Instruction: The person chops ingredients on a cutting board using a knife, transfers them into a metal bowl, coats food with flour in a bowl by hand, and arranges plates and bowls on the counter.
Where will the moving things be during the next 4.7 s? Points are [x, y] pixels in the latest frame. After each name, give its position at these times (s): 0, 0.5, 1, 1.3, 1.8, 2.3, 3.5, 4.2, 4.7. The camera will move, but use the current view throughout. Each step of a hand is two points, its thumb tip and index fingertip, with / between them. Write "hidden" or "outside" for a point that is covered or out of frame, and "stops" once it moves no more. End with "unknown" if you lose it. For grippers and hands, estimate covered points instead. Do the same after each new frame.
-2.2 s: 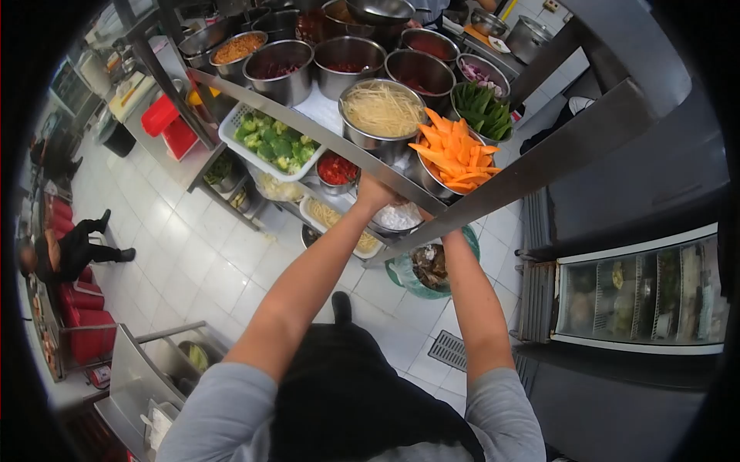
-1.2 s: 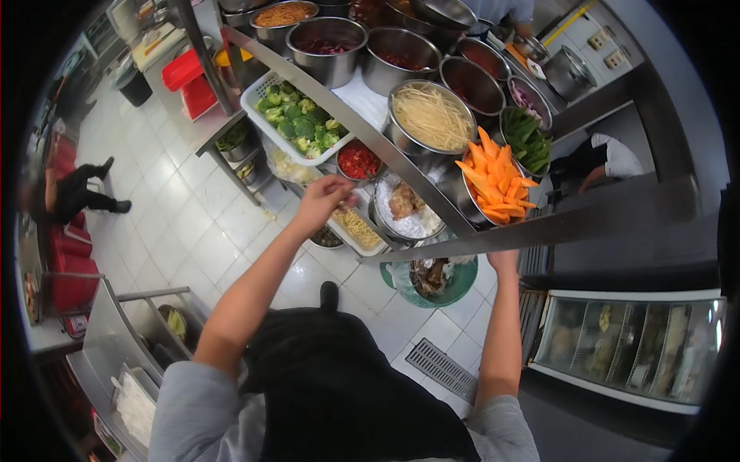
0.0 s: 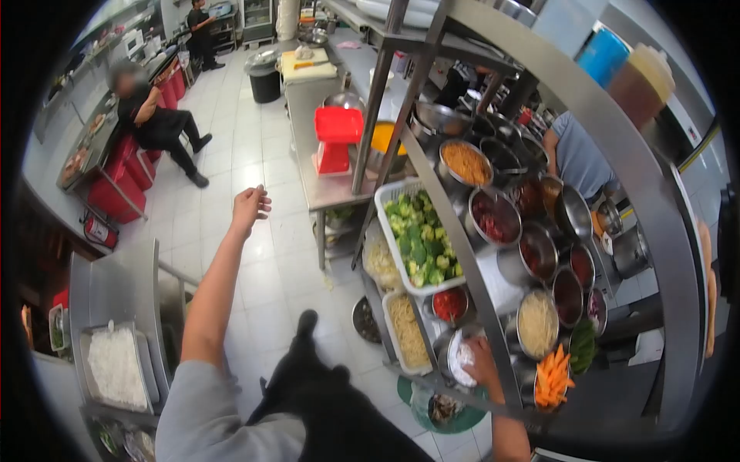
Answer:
small steel mixing bowl: [343, 104] [345, 103] [335, 79] [266, 102] [269, 267] [299, 317] [367, 366] [283, 241] [206, 119]
flour-coated meat pieces: [467, 356] hidden hidden hidden hidden [471, 355] [501, 425] [278, 239] [218, 139]
left hand: [261, 185]/[266, 194] [327, 104]/[316, 103] [313, 84]/[307, 82] [248, 121]/[248, 125] [236, 275]/[242, 273] [266, 319]/[270, 315] [344, 355]/[348, 351] [271, 241]/[269, 240] [204, 138]/[204, 140]
right hand: [481, 355]/[490, 332] [469, 328]/[482, 313] [466, 325]/[479, 310] [481, 330]/[495, 312] [515, 371]/[529, 346] [470, 367]/[470, 340] [511, 420]/[513, 410] [285, 252]/[298, 229] [220, 135]/[222, 128]

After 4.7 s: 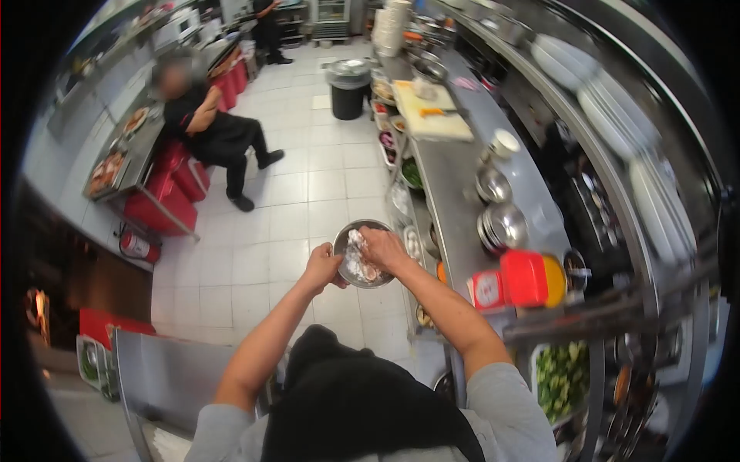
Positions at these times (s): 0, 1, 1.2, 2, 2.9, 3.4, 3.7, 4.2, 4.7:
small steel mixing bowl: [365, 253] [329, 85] [311, 74] [319, 36] [333, 22] [346, 17] [359, 12] [382, 9] [409, 6]
flour-coated meat pieces: [361, 256] [325, 95] [309, 76] [316, 42] [330, 26] [346, 20] [358, 14] [382, 11] [409, 6]
left hand: [341, 256]/[339, 257] [312, 78]/[309, 78] [297, 69]/[294, 69] [309, 31]/[307, 31] [325, 16]/[324, 16] [339, 12]/[340, 12] [354, 6]/[353, 6] [377, 4]/[376, 4] [404, 2]/[404, 3]
right hand: [362, 248]/[364, 235] [322, 89]/[320, 82] [304, 62]/[309, 62] [316, 38]/[312, 33] [329, 22]/[331, 19] [345, 15]/[348, 15] [355, 10]/[357, 9] [380, 7]/[384, 6] outside

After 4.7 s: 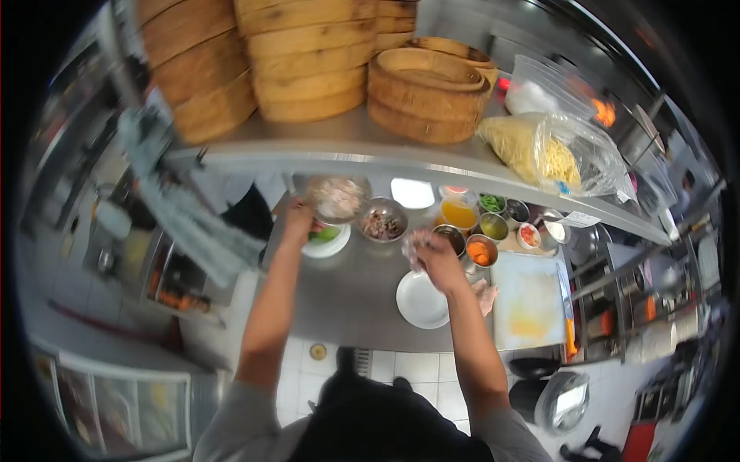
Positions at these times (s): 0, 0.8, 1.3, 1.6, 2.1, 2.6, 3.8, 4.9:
small steel mixing bowl: [333, 194] [321, 177] stops
flour-coated meat pieces: [336, 196] [323, 178] stops
pink cloth: [484, 297] [484, 297] [482, 298] [484, 288] [486, 298] [437, 460] hidden hidden
left hand: [313, 202]/[314, 202] [333, 188]/[329, 177] [484, 314]/[498, 296] [474, 302]/[489, 288] [481, 308]/[493, 300] outside/[442, 454] [350, 302]/[343, 305] [407, 283]/[408, 272]
right hand: [412, 248]/[408, 241] [431, 407]/[431, 404] outside outside outside outside [347, 415]/[344, 417] [345, 405]/[343, 405]

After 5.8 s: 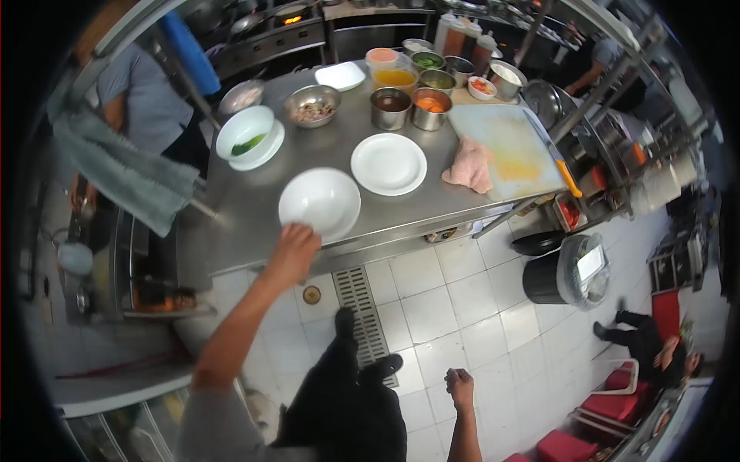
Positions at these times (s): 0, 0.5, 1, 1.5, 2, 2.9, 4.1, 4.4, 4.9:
empty white bowl: [319, 204] [309, 169] stops
round white plate: hidden hidden hidden hidden hidden [373, 244] [245, 235] [250, 207] [252, 208]
white paper napkin: hidden hidden hidden [621, 24] [622, 21] [624, 15] [245, 235] [249, 207] [241, 202]
left hand: [311, 250]/[315, 247] [293, 290]/[293, 290] [287, 230]/[284, 234] [289, 258]/[271, 258] unknown
right hand: [450, 370]/[447, 374] [488, 324]/[482, 328] [651, 168]/[647, 170] [627, 20]/[630, 24] unknown

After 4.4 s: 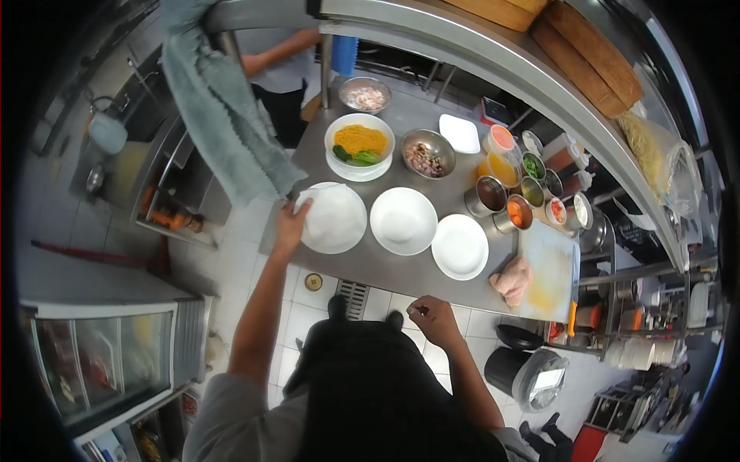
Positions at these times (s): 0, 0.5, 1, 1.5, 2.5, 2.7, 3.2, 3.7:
empty white bowl: [404, 221] [406, 220] [326, 208] [360, 212] [425, 194] stops
round white plate: [331, 217] [331, 219] [331, 219] [359, 217] [415, 207] [415, 207] [415, 207] hidden
left hand: [311, 206]/[305, 203] [384, 223]/[375, 215] [305, 223]/[300, 214] [337, 218]/[327, 208] [256, 249]/[261, 247] [215, 258]/[219, 257] [206, 237]/[211, 236] [180, 160]/[185, 160]
right hand: [412, 311]/[414, 309] [427, 302]/[430, 299] [435, 294]/[437, 292] [437, 268]/[439, 269] [456, 192]/[458, 197] [467, 179]/[475, 182] [475, 175]/[480, 175] [297, 259]/[293, 256]

